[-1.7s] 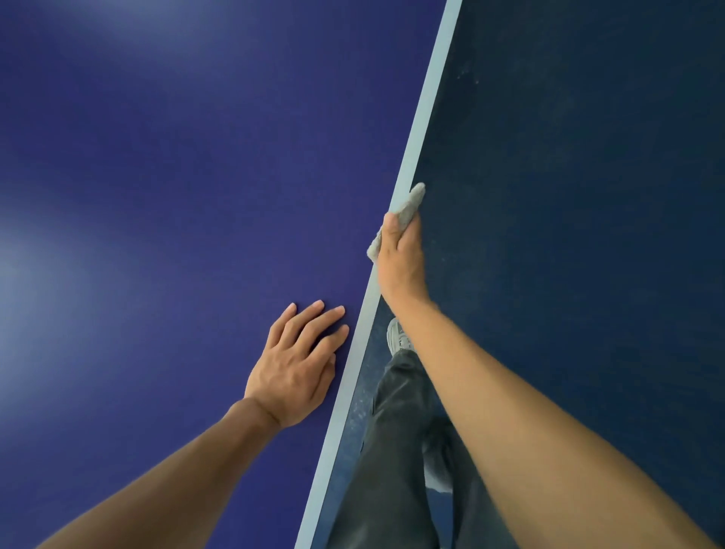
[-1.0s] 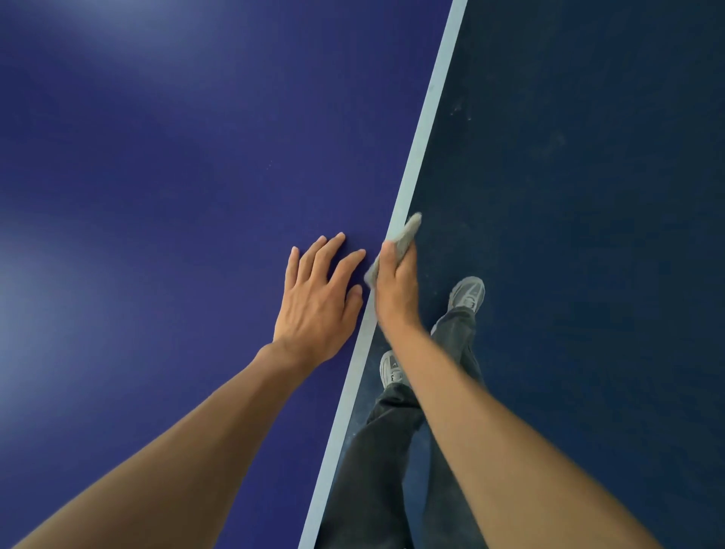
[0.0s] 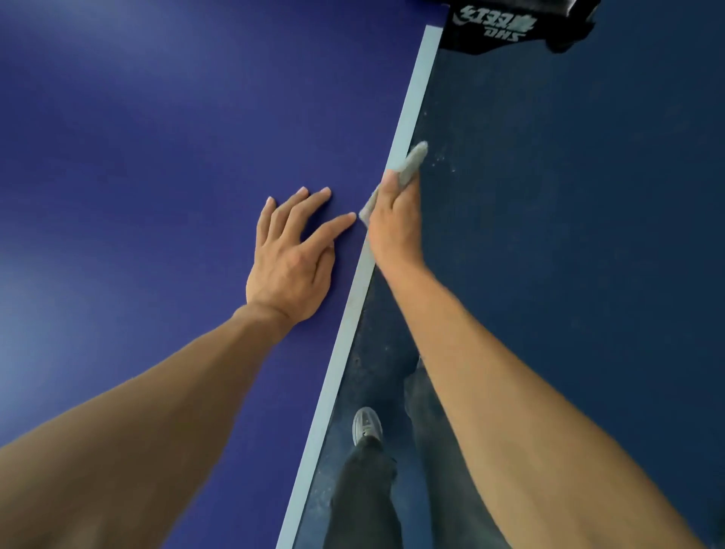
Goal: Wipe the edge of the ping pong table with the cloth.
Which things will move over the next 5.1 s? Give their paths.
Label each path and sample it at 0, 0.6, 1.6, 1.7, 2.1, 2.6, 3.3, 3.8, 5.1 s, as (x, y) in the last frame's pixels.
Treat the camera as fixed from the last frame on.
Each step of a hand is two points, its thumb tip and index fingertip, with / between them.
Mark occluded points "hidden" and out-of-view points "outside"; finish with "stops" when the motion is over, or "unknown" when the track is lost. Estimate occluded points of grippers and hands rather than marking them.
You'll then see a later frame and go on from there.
gray cleaning cloth: (399, 177) (408, 147) (421, 112) (419, 114) (469, 19) outside outside outside outside
left hand: (318, 236)/(341, 212) (324, 241)/(344, 213) (376, 105)/(388, 76) (391, 76)/(401, 52) outside outside outside outside outside
right hand: (391, 170)/(419, 150) (397, 137)/(410, 124) (406, 110)/(420, 105) (407, 101)/(412, 104) (477, 4)/(463, 3) outside outside outside outside

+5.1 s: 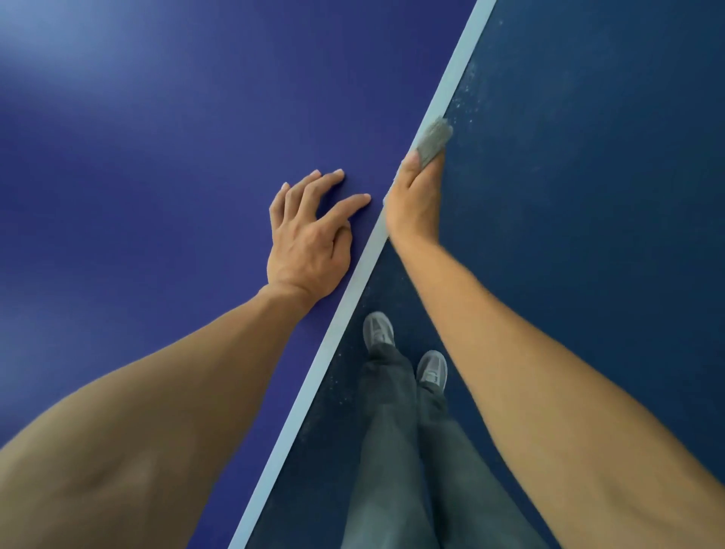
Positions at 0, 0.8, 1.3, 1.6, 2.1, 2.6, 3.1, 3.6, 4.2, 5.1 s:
gray cleaning cloth: (427, 147) (483, 26) outside (492, 8) outside outside outside outside outside outside
left hand: (335, 219)/(358, 197) (334, 214)/(352, 194) outside outside outside outside outside outside outside outside
right hand: (415, 154)/(439, 140) (472, 22)/(492, 22) outside outside/(500, 5) outside outside outside outside outside outside

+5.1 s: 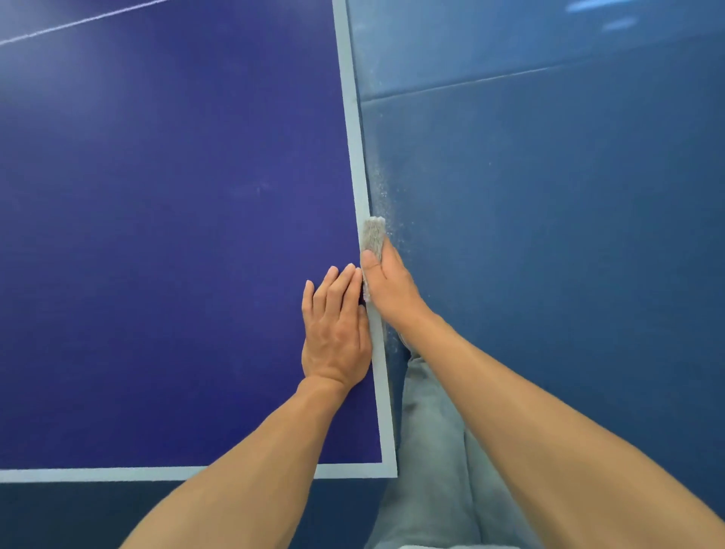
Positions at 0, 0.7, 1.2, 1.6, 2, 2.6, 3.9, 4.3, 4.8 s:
gray cleaning cloth: (373, 245) (341, 117) (234, 299) (253, 201) (319, 364) (369, 269) (364, 71) (354, 94) (331, 43)
left hand: (354, 303)/(351, 269) (324, 305)/(322, 281) (255, 372)/(244, 367) (256, 452)/(245, 446) (229, 429)/(214, 423) (316, 246)/(306, 231) (326, 152)/(319, 132) stops
right hand: (367, 250)/(372, 227) (333, 129)/(345, 91) (251, 337)/(213, 320) (245, 241)/(231, 198) (338, 393)/(293, 386) (354, 297)/(364, 245) (354, 63)/(339, 68) (351, 99)/(361, 79) (334, 67)/(332, 33)

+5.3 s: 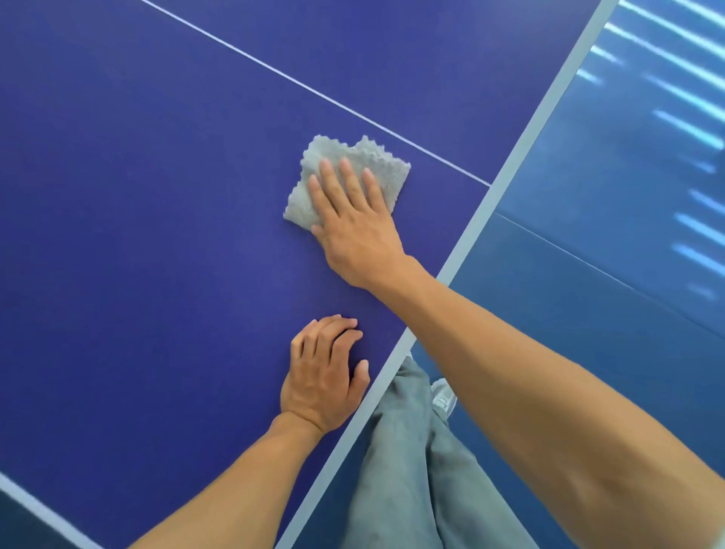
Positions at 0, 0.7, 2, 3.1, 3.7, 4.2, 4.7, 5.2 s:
gray cleaning cloth: (347, 183) (503, 181) (581, 67) outside outside outside outside outside
left hand: (358, 356)/(351, 328) (421, 239)/(422, 224) (568, 9)/outside outside outside outside outside outside
right hand: (320, 221)/(322, 175) (487, 195)/(527, 177) (584, 69)/(580, 71) outside outside outside outside outside

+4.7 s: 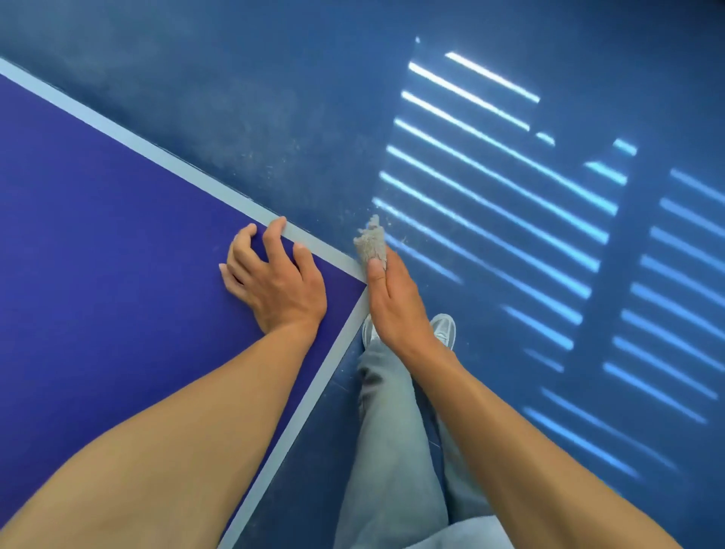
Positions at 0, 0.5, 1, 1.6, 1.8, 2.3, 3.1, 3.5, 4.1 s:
gray cleaning cloth: (372, 247) (311, 237) (306, 233) (230, 182) (158, 148) (100, 116) (47, 87) outside outside
left hand: (289, 249)/(276, 229) (292, 249)/(272, 230) (294, 252)/(266, 231) (169, 207)/(160, 193) (94, 154)/(74, 136) (83, 137)/(66, 130) (87, 139)/(72, 132) (84, 139)/(72, 131) outside
right hand: (374, 256)/(360, 245) (315, 233)/(311, 247) (305, 227)/(300, 223) (224, 182)/(229, 176) (157, 144)/(171, 142) (85, 93)/(107, 117) (31, 74)/(55, 83) outside/(9, 58) outside

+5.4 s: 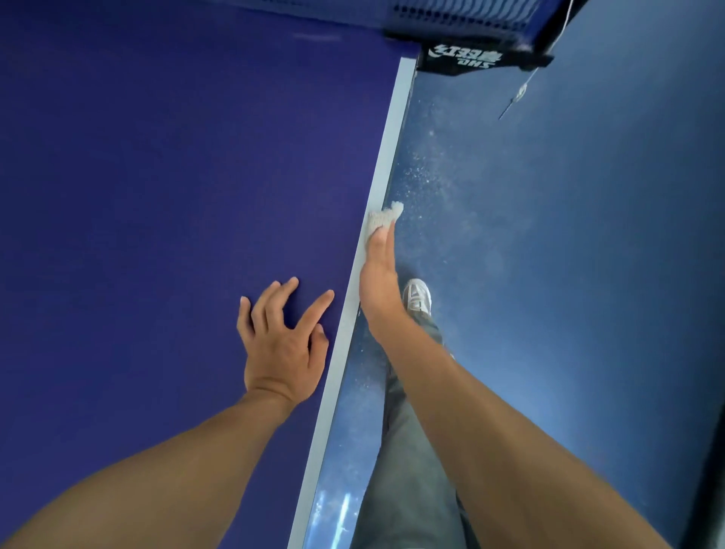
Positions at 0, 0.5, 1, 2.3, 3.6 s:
gray cleaning cloth: (382, 223) (403, 114) (388, 173) (563, 99) outside
left hand: (311, 322)/(320, 289) (311, 319)/(320, 289) (318, 300)/(322, 270) (426, 32)/(394, 14) outside
right hand: (384, 226)/(393, 209) (404, 115)/(412, 111) (378, 179)/(398, 155) (576, 97)/(554, 104) outside

